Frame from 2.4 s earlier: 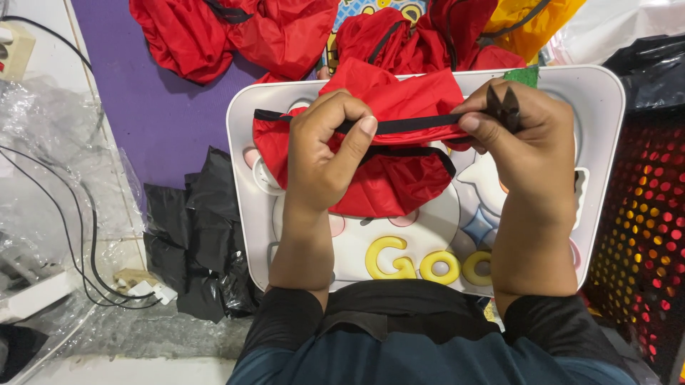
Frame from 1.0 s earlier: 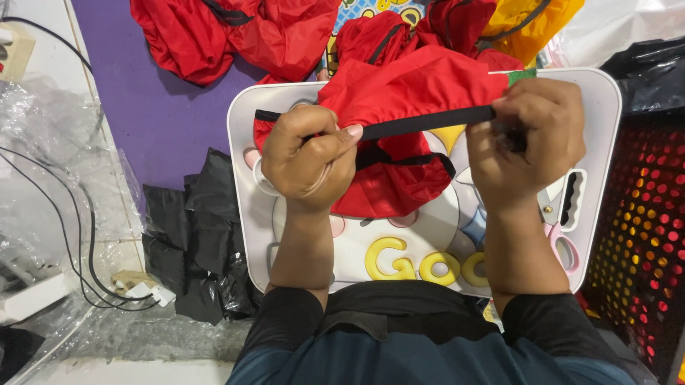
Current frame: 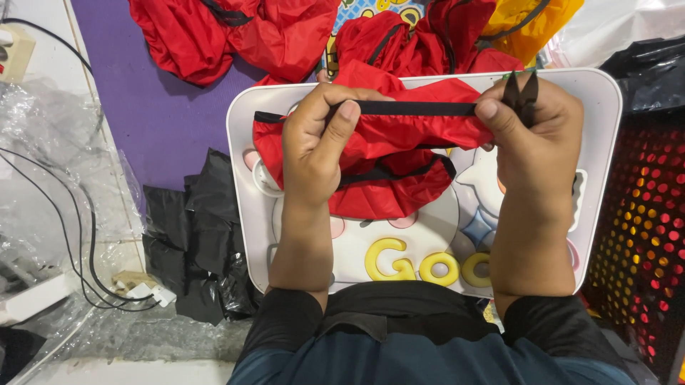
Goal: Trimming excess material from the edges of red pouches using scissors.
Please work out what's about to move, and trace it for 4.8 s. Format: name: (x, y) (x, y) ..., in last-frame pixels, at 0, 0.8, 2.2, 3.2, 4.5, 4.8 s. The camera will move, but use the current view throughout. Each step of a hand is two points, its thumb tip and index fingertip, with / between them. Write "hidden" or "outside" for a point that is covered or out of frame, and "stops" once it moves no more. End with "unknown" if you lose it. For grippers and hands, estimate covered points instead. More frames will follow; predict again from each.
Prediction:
red pouch with black trim: (385, 139) (410, 132) (396, 133) (413, 150) (402, 127) (403, 121)
small black thread snips: (521, 99) (577, 136) (548, 124) (486, 128) (505, 127) (533, 120)
left hand: (353, 104)/(373, 109) (397, 153)/(394, 147) (323, 108)/(320, 124) (429, 121)/(423, 92) (360, 102)/(365, 125) (343, 108)/(346, 124)
right hand: (482, 100)/(485, 109) (550, 103)/(565, 98) (537, 95)/(545, 97) (445, 114)/(453, 113) (493, 99)/(502, 101) (518, 95)/(524, 97)

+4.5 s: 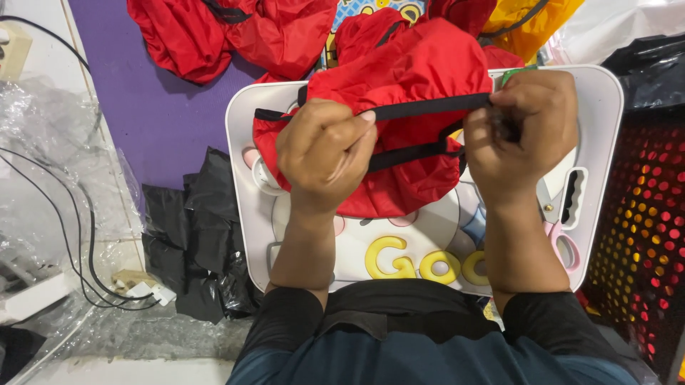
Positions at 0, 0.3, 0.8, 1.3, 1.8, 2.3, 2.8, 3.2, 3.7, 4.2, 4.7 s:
red pouch with black trim: (401, 126) (402, 120) (396, 123) (406, 136) (397, 127) (386, 127) (400, 142) (398, 142) (406, 140) (413, 179) (402, 166)
small black thread snips: (505, 126) (533, 120) (508, 125) (475, 125) (486, 112) (498, 109) (549, 115) (532, 113) (530, 101) (512, 106) (510, 100)
left hand: (359, 101)/(364, 124) (341, 107)/(345, 124) (347, 109)/(352, 129) (400, 111)/(401, 102) (361, 103)/(365, 120) (349, 116)/(353, 130) (393, 179)/(367, 163) (370, 115)/(371, 105) (389, 155)/(394, 144) (388, 152)/(405, 148) (374, 117)/(372, 98)
right hand: (493, 98)/(502, 100) (518, 94)/(525, 96) (486, 102)/(499, 103) (436, 116)/(445, 119) (449, 116)/(451, 110) (484, 100)/(479, 89) (506, 101)/(504, 99) (486, 108)/(487, 107) (488, 94)/(487, 99) (470, 106)/(470, 113) (471, 99)/(474, 107)

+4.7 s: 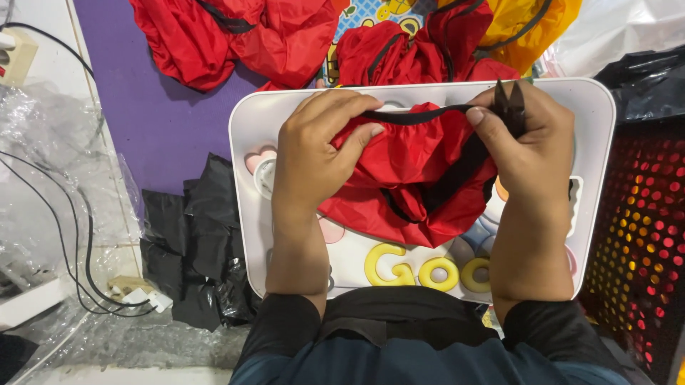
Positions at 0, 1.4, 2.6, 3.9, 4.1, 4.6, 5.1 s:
red pouch with black trim: (407, 171) (408, 164) (409, 158) (416, 160) (418, 168) (412, 170) (409, 170)
small black thread snips: (511, 108) (487, 133) (507, 166) (469, 169) (466, 172) (459, 174) (470, 166)
left hand: (379, 123)/(378, 105) (361, 101)/(360, 120) (339, 115)/(343, 140) (388, 117)/(401, 117) (418, 127)/(416, 112) (419, 134)/(422, 127) (418, 137)/(419, 129)
right hand: (473, 107)/(476, 114) (471, 100)/(476, 107) (478, 128)/(501, 133) (462, 122)/(472, 128) (463, 120)/(472, 132) (444, 134)/(459, 136) (427, 156)/(455, 146)

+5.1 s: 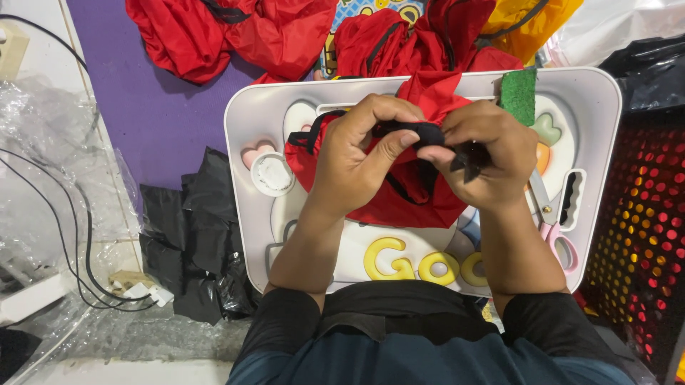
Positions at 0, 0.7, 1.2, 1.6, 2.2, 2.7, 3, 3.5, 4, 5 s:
small black thread snips: (468, 160) (457, 140) (456, 119) (437, 126) (439, 127) (467, 118) (473, 114) (437, 124) (444, 123) (439, 126)
left hand: (414, 131)/(415, 123) (417, 131)/(403, 123) (410, 122)/(402, 115) (412, 131)/(405, 119) (413, 134)/(406, 122) (410, 129)/(404, 112) (410, 130)/(402, 112) (413, 132)/(404, 119) stops
right hand: (424, 151)/(453, 140) (414, 145)/(436, 125) (449, 129)/(454, 100) (433, 142)/(443, 112) (433, 142)/(448, 115) (461, 136)/(471, 103) (465, 130)/(473, 95) (434, 135)/(438, 105) (438, 130)/(443, 104) (435, 135)/(437, 110)

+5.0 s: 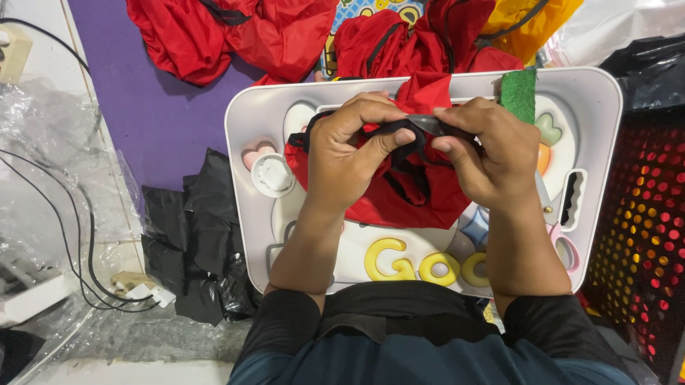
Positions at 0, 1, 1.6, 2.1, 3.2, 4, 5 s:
small black thread snips: (438, 126) (468, 116) (456, 114) (457, 110) (438, 121) stops
left hand: (412, 133)/(405, 123) (411, 132)/(401, 119) (406, 125)/(396, 112) (404, 126)/(390, 114) (409, 125)/(397, 117) (406, 120)/(396, 114) (408, 125)/(399, 119)
right hand: (434, 135)/(436, 110) (463, 125)/(467, 95) (449, 127)/(454, 93) (450, 124)/(452, 89) (431, 130)/(433, 99) (436, 127)/(438, 98) (435, 131)/(438, 103)

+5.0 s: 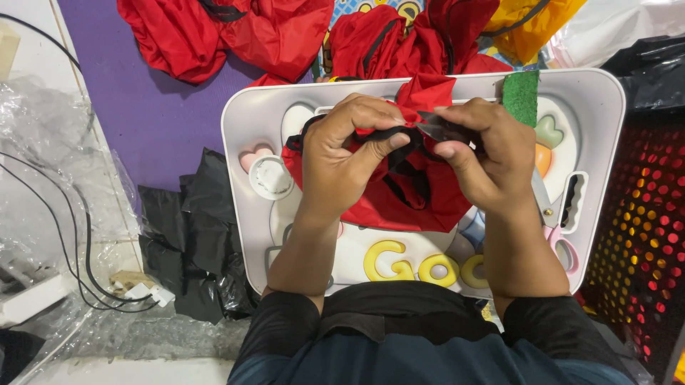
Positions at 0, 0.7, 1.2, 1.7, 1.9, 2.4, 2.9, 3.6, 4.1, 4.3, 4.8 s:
red pouch with black trim: (394, 168) (395, 169) (394, 170) (394, 169) (394, 168) (394, 167) (394, 168) (409, 169) (406, 170) stops
small black thread snips: (444, 128) (429, 134) (443, 132) (448, 130) (467, 121) (448, 130) (470, 141) (480, 144) (479, 144) (474, 145) (484, 137)
left hand: (409, 135)/(399, 128) (410, 138)/(400, 131) (410, 138)/(401, 129) (406, 137)/(397, 125) (400, 131)/(388, 117) (399, 129)/(381, 115) (392, 123)/(389, 105) (420, 133)/(420, 117) (402, 132)/(411, 126) (389, 126)/(401, 124) (388, 122)/(410, 132)
right hand: (437, 139)/(440, 109) (423, 146)/(426, 114) (436, 143)/(439, 111) (441, 142)/(441, 113) (463, 132)/(461, 103) (440, 140)/(440, 107) (421, 154)/(448, 109) (459, 120)/(460, 118) (445, 125)/(451, 123) (447, 125)/(449, 122) (442, 135)/(458, 119)

